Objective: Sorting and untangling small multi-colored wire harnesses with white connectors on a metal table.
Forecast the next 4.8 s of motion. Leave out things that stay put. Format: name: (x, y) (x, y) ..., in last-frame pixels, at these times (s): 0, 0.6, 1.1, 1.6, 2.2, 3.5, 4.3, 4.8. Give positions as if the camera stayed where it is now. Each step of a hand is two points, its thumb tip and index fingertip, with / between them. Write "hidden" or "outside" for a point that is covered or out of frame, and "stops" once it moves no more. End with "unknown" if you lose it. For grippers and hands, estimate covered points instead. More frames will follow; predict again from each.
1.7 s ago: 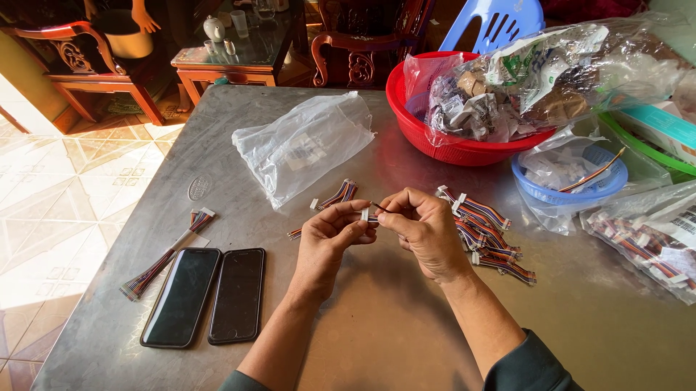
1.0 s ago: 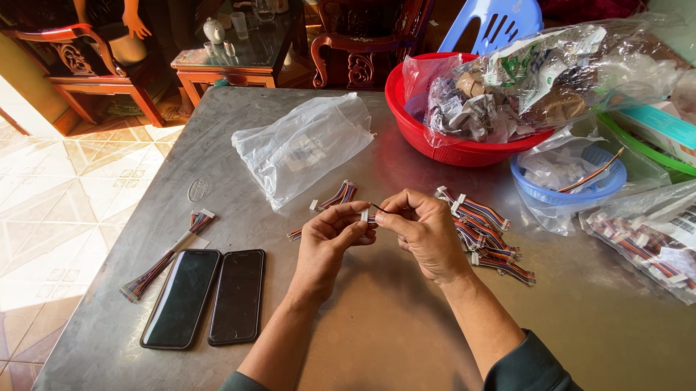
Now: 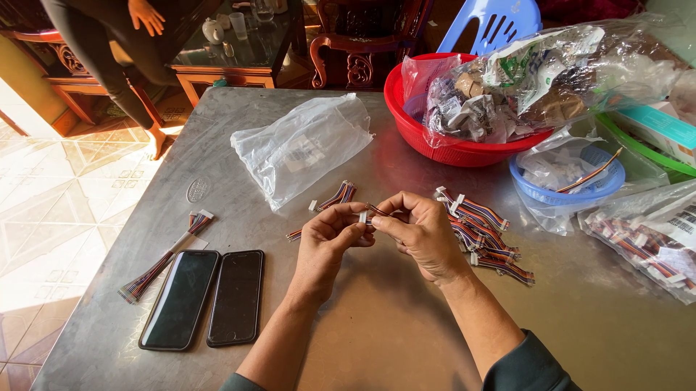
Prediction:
right hand: (373, 220)/(376, 217) (373, 224)/(377, 222) (378, 220)/(383, 220) (382, 220)/(390, 218) (382, 219)/(391, 217) (381, 218)/(388, 218) (382, 218)/(386, 220) (376, 220)/(380, 217)

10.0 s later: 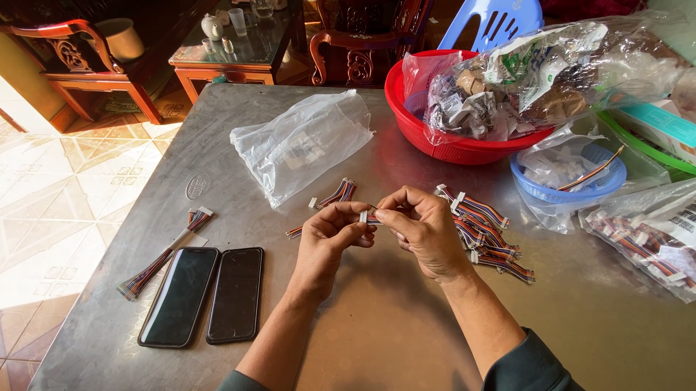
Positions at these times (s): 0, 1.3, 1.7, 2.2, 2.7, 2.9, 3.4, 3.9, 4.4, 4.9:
multi-colored wire harness with white connectors: (374, 218) (375, 217) (376, 217) (376, 216) (375, 215) (374, 216) (374, 218) (372, 218) (371, 219) (425, 223)
left hand: (365, 224)/(367, 208) (365, 221)/(367, 205) (366, 222)/(368, 203) (366, 222)/(369, 203) (366, 222)/(368, 204) (366, 222)/(368, 205) (367, 223)/(370, 206) (364, 221)/(368, 204) (359, 221)/(365, 206) (303, 207)/(307, 187)
right hand: (379, 215)/(383, 216) (382, 215)/(389, 219) (383, 214)/(390, 216) (382, 214)/(390, 216) (379, 213)/(388, 215) (378, 212)/(386, 215) (379, 216)/(385, 217) (377, 214)/(381, 218) (378, 222)/(375, 221) (448, 221)/(454, 218)

